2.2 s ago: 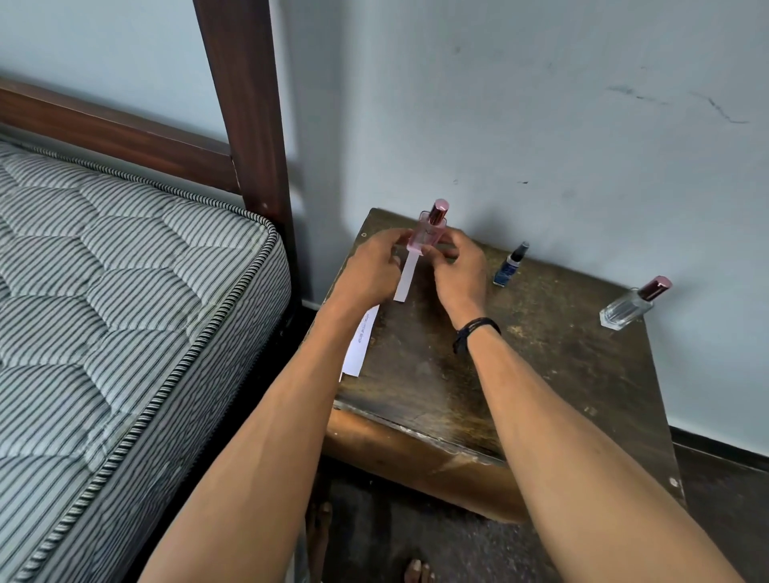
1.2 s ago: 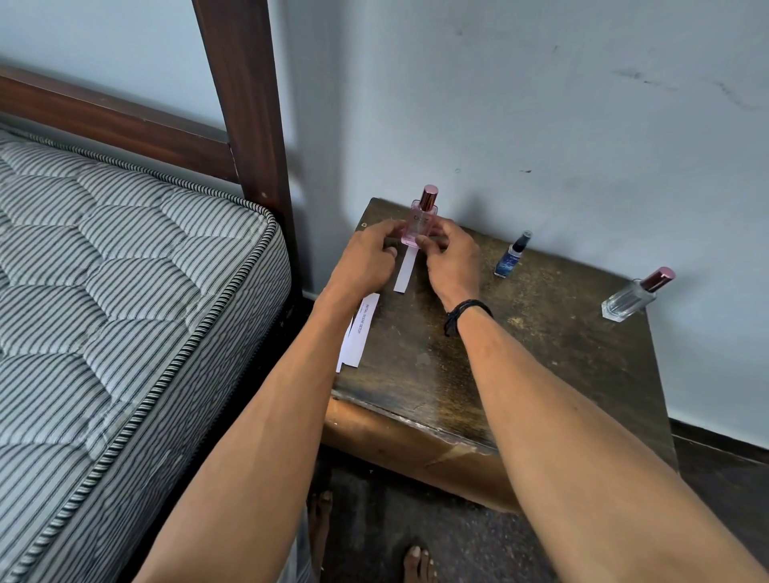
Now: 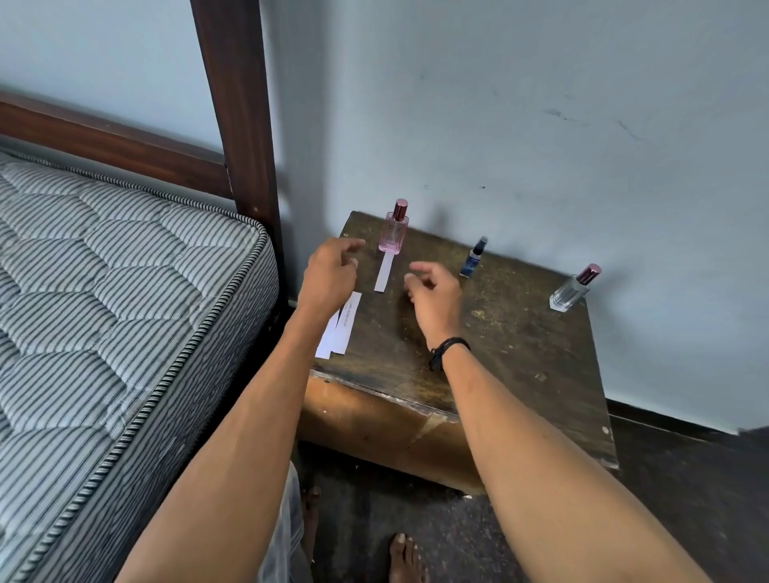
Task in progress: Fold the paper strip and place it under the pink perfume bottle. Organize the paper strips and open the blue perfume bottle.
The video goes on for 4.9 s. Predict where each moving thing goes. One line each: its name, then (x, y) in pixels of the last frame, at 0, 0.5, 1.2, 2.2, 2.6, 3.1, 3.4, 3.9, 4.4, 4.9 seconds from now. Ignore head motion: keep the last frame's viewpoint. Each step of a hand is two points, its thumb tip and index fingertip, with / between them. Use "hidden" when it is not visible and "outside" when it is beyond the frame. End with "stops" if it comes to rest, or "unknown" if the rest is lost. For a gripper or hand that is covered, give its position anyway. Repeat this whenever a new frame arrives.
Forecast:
white paper strip: (327, 338) (327, 338) (327, 338) (327, 332) (327, 329) (344, 317) (364, 315) (380, 314) (395, 321) (424, 335)
left hand: (347, 260)/(361, 242) (345, 304)/(360, 287) (324, 290)/(336, 269) (329, 328)/(332, 295) (329, 315)/(333, 302) (353, 313)/(356, 267) (365, 315)/(363, 258) (387, 315)/(385, 267) (399, 325)/(390, 278) (404, 351)/(410, 330)
right hand: (408, 277)/(410, 265) (400, 316)/(394, 315) (400, 315)/(396, 316) (384, 312)/(382, 316) (375, 306)/(373, 309) (358, 289)/(358, 293) (368, 293)/(367, 294) (382, 289)/(384, 295) (399, 296)/(402, 298) (423, 311)/(429, 311)

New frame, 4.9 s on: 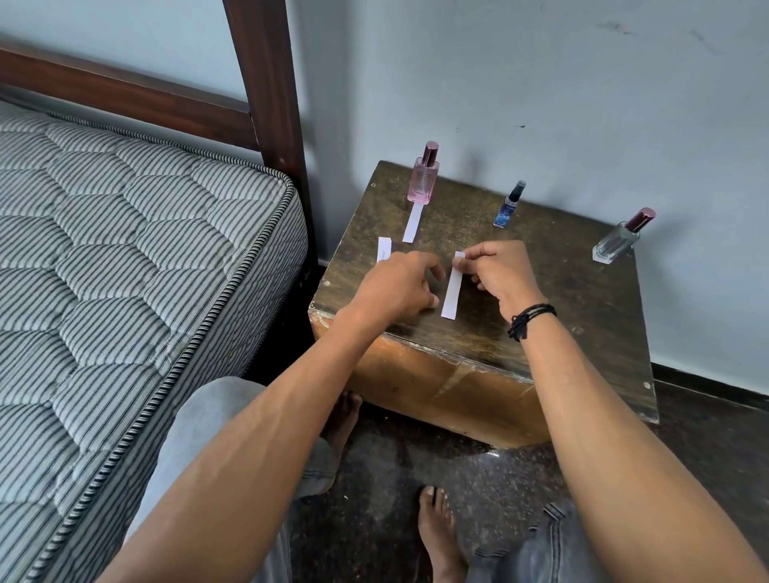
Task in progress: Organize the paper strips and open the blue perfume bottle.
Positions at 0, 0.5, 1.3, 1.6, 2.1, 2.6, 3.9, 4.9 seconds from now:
small blue perfume bottle: (508, 208) (508, 208) (508, 208) (508, 208) (511, 209) (473, 235) (458, 253) (457, 246)
small clear bottle cap: (518, 189) (518, 189) (518, 189) (518, 189) (520, 192) (481, 217) (447, 238) (445, 230)
left hand: (433, 301)/(439, 280) (445, 305)/(453, 289) (462, 271)/(462, 260) (464, 270)/(466, 260) (445, 253)/(453, 246) (458, 233)/(455, 214) (454, 230)/(456, 227) (439, 226)/(445, 222)
right hand: (453, 261)/(459, 261) (452, 264)/(459, 258) (493, 244)/(497, 240) (492, 217)/(522, 214) (491, 209)/(499, 211) (457, 241)/(463, 236) (443, 255)/(443, 247) (447, 250)/(444, 232)

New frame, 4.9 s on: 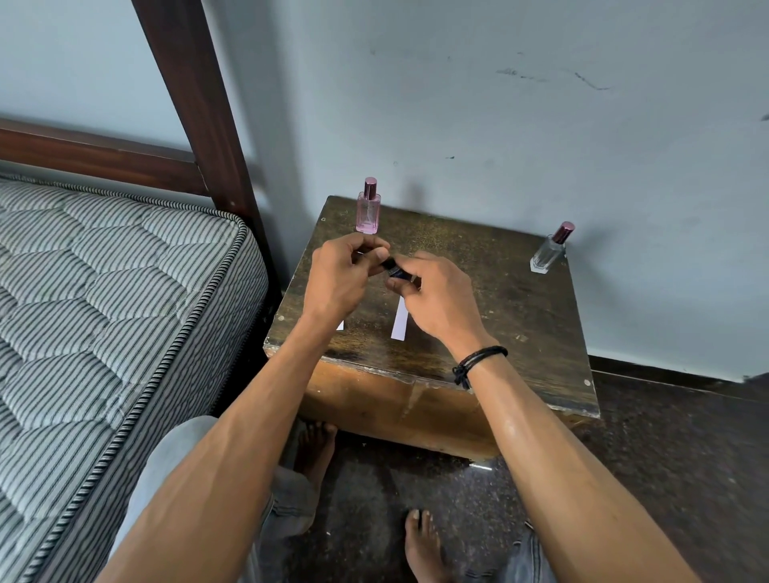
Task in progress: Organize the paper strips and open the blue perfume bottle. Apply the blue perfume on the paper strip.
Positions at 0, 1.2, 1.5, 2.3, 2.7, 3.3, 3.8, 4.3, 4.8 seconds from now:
small blue perfume bottle: (399, 272) (416, 276) (417, 274) (425, 294) (451, 284) (427, 310) (422, 311) stops
small clear bottle cap: (383, 258) (328, 246) (359, 260) (371, 299) hidden hidden hidden hidden hidden
left hand: (379, 255)/(384, 251) (332, 240)/(334, 238) (369, 263)/(367, 257) (370, 301)/(375, 290) (398, 320)/(402, 286) (398, 327)/(402, 292) stops
right hand: (390, 276)/(387, 260) (405, 271)/(403, 267) (405, 268)/(411, 247) (410, 282)/(411, 256) (439, 268)/(427, 261) (413, 309)/(405, 294) stops

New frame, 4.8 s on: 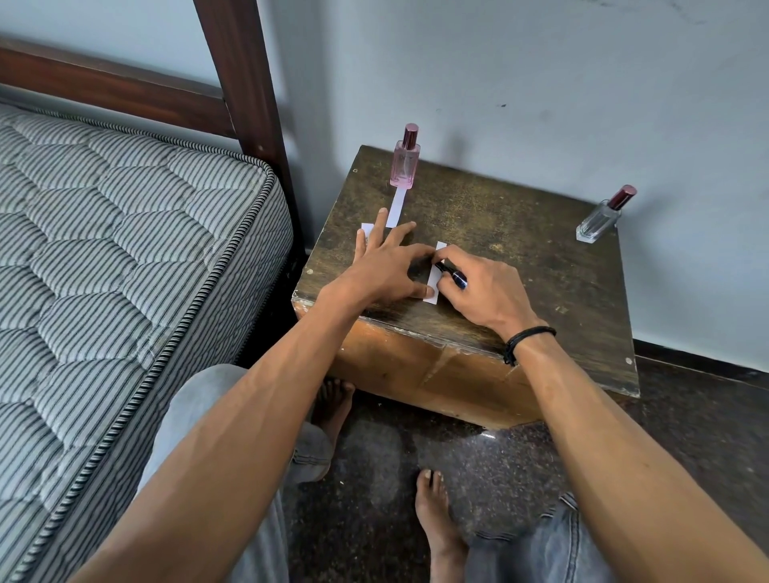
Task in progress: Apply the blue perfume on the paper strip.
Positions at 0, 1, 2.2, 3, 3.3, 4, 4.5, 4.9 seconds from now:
small blue perfume bottle: (455, 274) (455, 274) (459, 269) (455, 267) (455, 268) (491, 250) (463, 263) (460, 279)
right hand: (443, 274)/(435, 255) (444, 272)/(437, 256) (446, 267)/(438, 250) (441, 267)/(438, 253) (441, 265)/(438, 252) (481, 234)/(459, 228) (450, 265)/(437, 250) (447, 277)/(435, 262)

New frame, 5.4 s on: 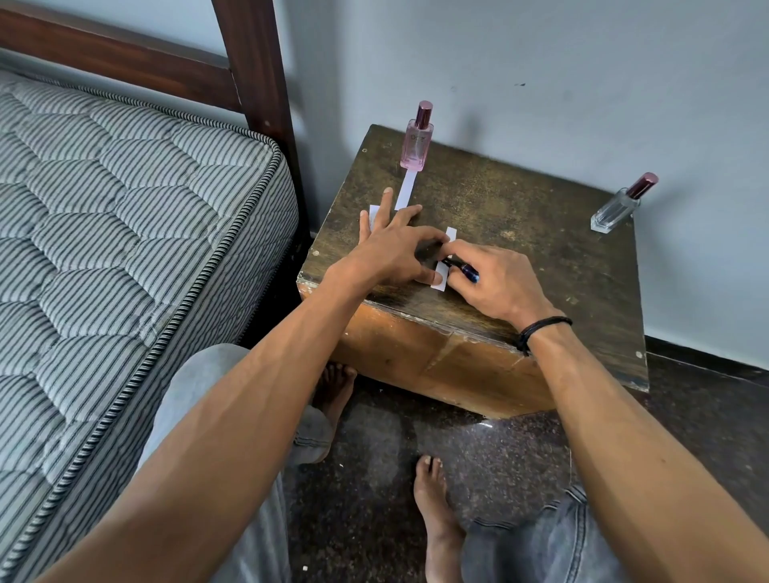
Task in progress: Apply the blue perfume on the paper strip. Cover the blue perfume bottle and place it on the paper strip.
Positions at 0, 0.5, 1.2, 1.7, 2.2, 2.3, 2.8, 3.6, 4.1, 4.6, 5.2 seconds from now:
small blue perfume bottle: (465, 269) (464, 269) (479, 253) (481, 248) (478, 239) (476, 239) (469, 244) (466, 246) (465, 246) (465, 245) (444, 218)
small clear bottle cap: hidden hidden hidden (412, 241) (425, 213) (429, 207) (470, 198) (483, 217) (482, 221) (469, 207) (453, 190)
left hand: (440, 277)/(445, 235) (440, 279)/(446, 236) (435, 267)/(445, 229) (417, 242)/(420, 225) (426, 211)/(430, 208) (434, 206)/(438, 200) (467, 204)/(479, 180) (477, 222)/(492, 208) (474, 222)/(489, 211) (474, 223)/(487, 211) (454, 203)/(465, 179)
right hand: (451, 265)/(443, 255) (449, 266)/(440, 254) (469, 240)/(457, 223) (473, 234)/(466, 210) (475, 235)/(473, 217) (473, 237)/(474, 220) (465, 248)/(468, 225) (463, 249)/(464, 231) (463, 250)/(462, 234) (463, 249)/(463, 233) (438, 227)/(440, 214)

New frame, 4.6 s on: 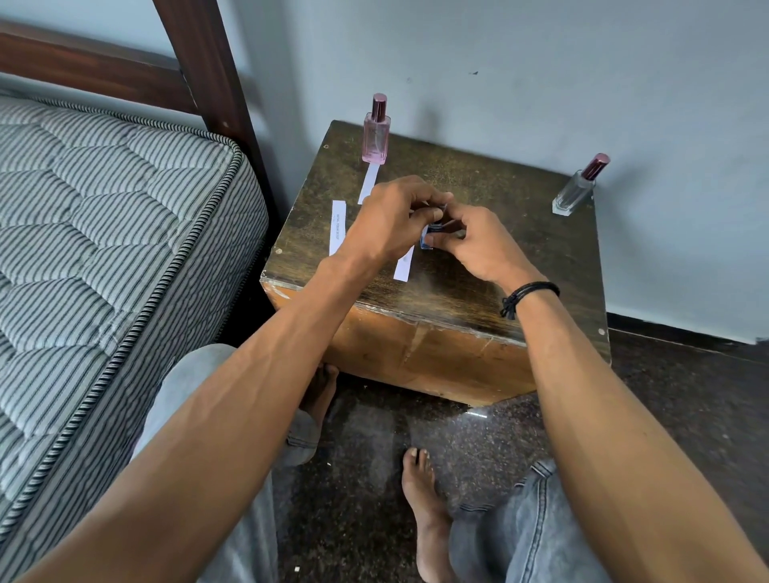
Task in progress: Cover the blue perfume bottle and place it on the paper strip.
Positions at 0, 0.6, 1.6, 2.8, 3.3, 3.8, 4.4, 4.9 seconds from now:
small blue perfume bottle: (429, 234) (404, 208) (375, 215) stops
white paper strip: (404, 262) (404, 262) (406, 248) (452, 230) (458, 203) (464, 195) stops
small clear bottle cap: (427, 196) (409, 179) (377, 190) stops
left hand: (432, 211)/(445, 198) (409, 192)/(418, 168) (381, 206)/(385, 183) (434, 244)/(436, 239) (452, 233)/(458, 215) (465, 238)/(460, 217) (466, 235)/(460, 217) (466, 231)/(457, 216)
right hand: (425, 238)/(424, 222) (397, 217)/(399, 204) (413, 226)/(414, 218) (463, 207)/(461, 205) (466, 187)/(469, 183) (475, 177)/(470, 176) stops

